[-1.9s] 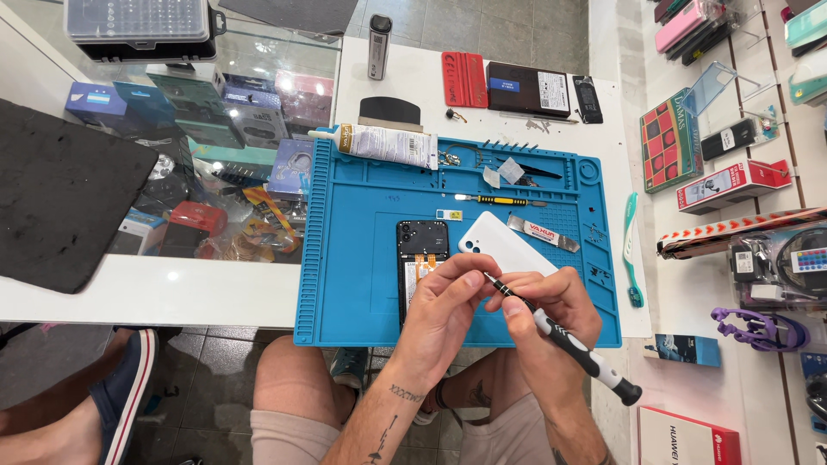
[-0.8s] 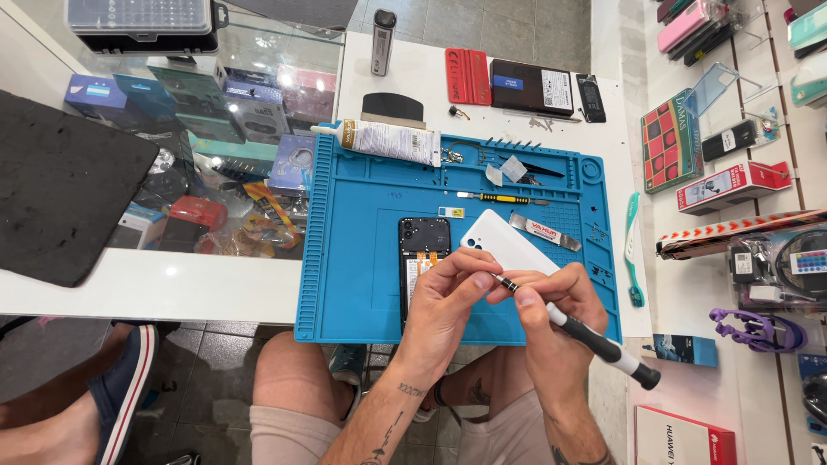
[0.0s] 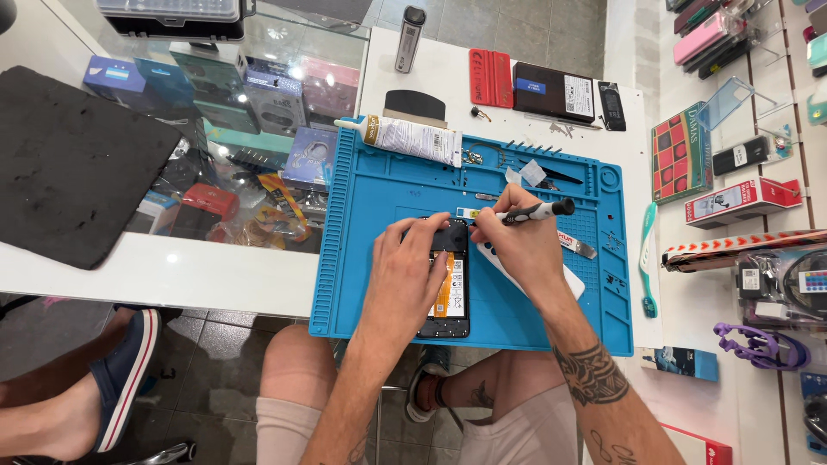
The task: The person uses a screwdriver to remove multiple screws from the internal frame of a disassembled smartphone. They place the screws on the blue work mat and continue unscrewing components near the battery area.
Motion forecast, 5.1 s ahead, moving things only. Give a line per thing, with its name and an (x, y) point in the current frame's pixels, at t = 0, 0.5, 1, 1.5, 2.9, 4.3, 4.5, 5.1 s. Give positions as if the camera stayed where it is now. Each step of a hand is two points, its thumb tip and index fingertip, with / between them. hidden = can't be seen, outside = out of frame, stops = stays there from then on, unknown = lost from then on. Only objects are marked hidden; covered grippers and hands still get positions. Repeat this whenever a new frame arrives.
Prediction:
black and grey precision screwdriver: (523, 214) (520, 212) (503, 205) (486, 210) (488, 212) (482, 214) (487, 207) (488, 207)
left hand: (437, 256)/(449, 214) (434, 256)/(449, 217) (508, 217)/(510, 193) (457, 236)/(449, 203) (452, 259)/(427, 221) stops
right hand: (482, 214)/(483, 226) (478, 214)/(480, 224) (468, 234)/(478, 201) (482, 187)/(519, 184) (493, 180)/(533, 200) (492, 185)/(518, 194) (490, 188)/(516, 192) (491, 198)/(512, 192)

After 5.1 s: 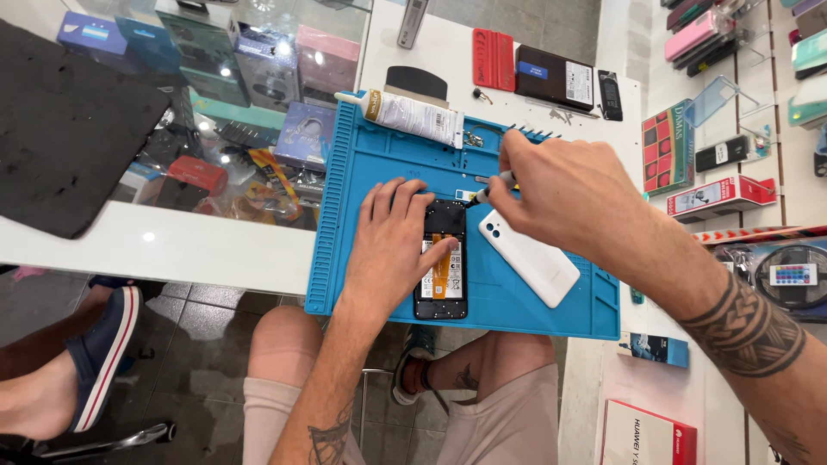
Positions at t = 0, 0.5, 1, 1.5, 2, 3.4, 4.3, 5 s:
black and grey precision screwdriver: (495, 187) (498, 190) (411, 217) (385, 215) (407, 207) (395, 243) (518, 292) (512, 288)
opened black smartphone with exposed battery: (442, 261) (442, 261) (442, 261) (440, 254) (461, 268) (447, 244) (443, 240) (440, 239)
white phone back cover: (530, 257) (530, 257) (530, 257) (530, 257) (535, 239) stops
left hand: (452, 243)/(430, 202) (454, 243)/(430, 200) (396, 194)/(388, 165) (390, 226)/(383, 205) (417, 284)/(421, 218) (402, 220)/(393, 187) (433, 305)/(443, 218) (431, 304)/(445, 220)
right hand: (499, 178)/(519, 173) (505, 186)/(515, 179) (444, 279)/(423, 238) (417, 278)/(460, 229) (536, 268)/(552, 232) (450, 284)/(468, 256) (510, 302)/(523, 296) (507, 298)/(518, 292)

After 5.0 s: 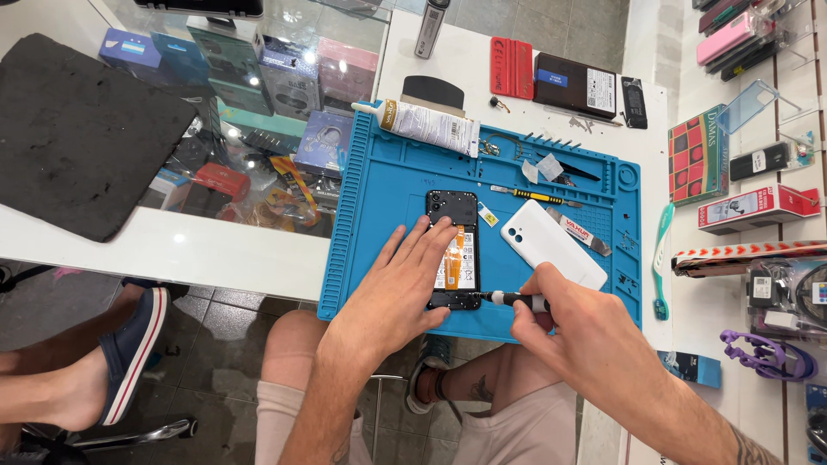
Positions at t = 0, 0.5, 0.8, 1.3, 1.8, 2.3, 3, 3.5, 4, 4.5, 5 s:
black and grey precision screwdriver: (525, 301) (525, 302) (524, 301) (523, 300) (508, 295) (502, 289) (499, 292) (497, 284) (495, 290) (492, 288) (430, 263)
left hand: (442, 314)/(457, 231) (439, 311)/(462, 258) (453, 313)/(471, 258) (456, 312)/(485, 290) (464, 293)/(479, 292) (456, 289)/(480, 289) (496, 308)/(486, 303) (500, 298)/(482, 289) (495, 302)/(483, 297) (503, 304)/(485, 289) (457, 285)/(456, 266)
right hand: (519, 312)/(531, 305) (519, 312)/(532, 307) (519, 311)/(532, 306) (511, 307)/(531, 302) (507, 312)/(504, 302) (497, 299)/(515, 299) (505, 313)/(503, 305) (503, 305)/(506, 297) (509, 308)/(499, 302) (517, 306)/(507, 302) (464, 305)/(461, 296)

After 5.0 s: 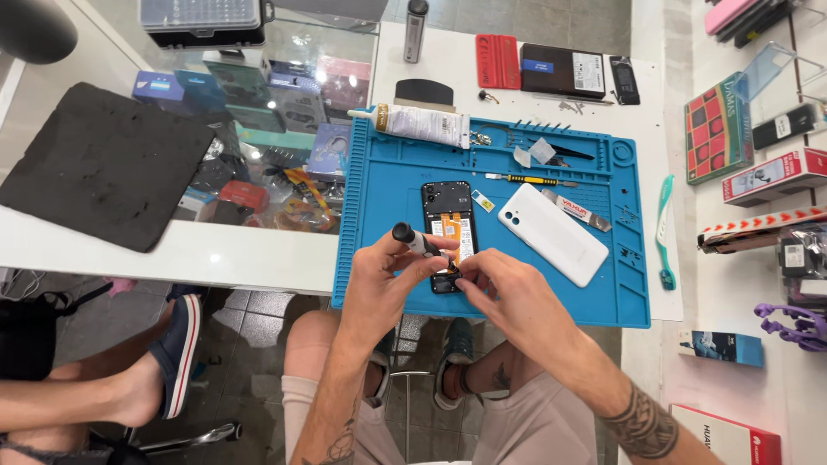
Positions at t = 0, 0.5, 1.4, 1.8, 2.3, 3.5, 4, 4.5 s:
black and grey precision screwdriver: (423, 245) (405, 230) (496, 267) (488, 270) (488, 270) (471, 275) stops
left hand: (449, 264)/(447, 246) (415, 248)/(417, 233) (484, 278)/(483, 272) (470, 278)/(478, 272) (455, 271)/(471, 268) (493, 281)/(464, 272) (485, 285)/(470, 273) (478, 285)/(457, 276)
right hand: (463, 285)/(459, 277) (455, 244)/(427, 223) (484, 269)/(500, 272) (473, 267)/(495, 273) (477, 269)/(494, 272) (462, 292)/(480, 278) (461, 291)/(487, 277) (463, 289)/(489, 278)

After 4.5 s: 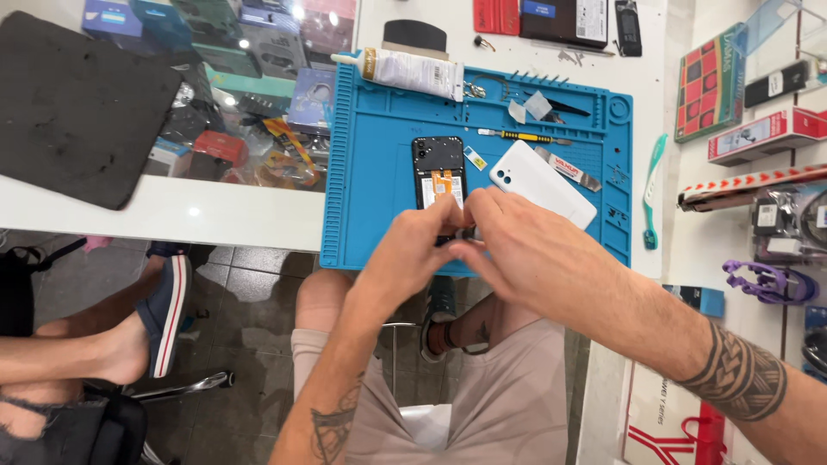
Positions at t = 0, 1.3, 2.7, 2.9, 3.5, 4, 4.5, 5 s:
black and grey precision screwdriver: (465, 234) (437, 212) (456, 232) (454, 232) (447, 235) (440, 237) (410, 215) (355, 220)
left hand: (473, 246)/(452, 236) (431, 224)/(433, 207) (446, 245)/(458, 234) (434, 248)/(451, 245) (449, 246)/(456, 226) (457, 252)/(456, 234) (441, 235)/(421, 226) (390, 226)/(368, 216)
right hand: (458, 250)/(484, 239) (440, 244)/(428, 191) (448, 225)/(468, 236) (430, 230)/(444, 234) (435, 236)/(444, 231) (438, 248)/(442, 236) (449, 230)/(454, 218) (423, 249)/(437, 253)

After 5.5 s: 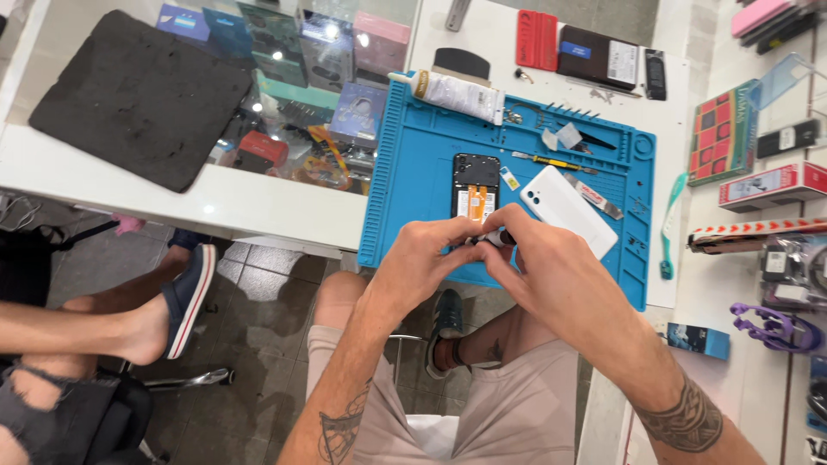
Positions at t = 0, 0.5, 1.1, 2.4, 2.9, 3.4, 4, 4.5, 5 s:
black and grey precision screwdriver: (492, 238) (495, 243) hidden (483, 238) (467, 224) (401, 223) (464, 233) (484, 240) (484, 246)
left hand: (482, 251)/(492, 235) (479, 255)/(494, 238) (471, 254)/(466, 260) (473, 250)/(479, 243) (481, 244)/(472, 228) (434, 232)/(414, 224) (464, 252)/(456, 239) (479, 256)/(476, 244) (473, 248)/(486, 239)
right hand: (487, 249)/(487, 233) (484, 242)/(494, 241) (471, 237)/(486, 241) (471, 249)/(485, 241) (495, 247)/(486, 228) (454, 253)/(466, 253) (463, 262)/(464, 205) (477, 240)/(489, 243) (477, 249)/(482, 245)

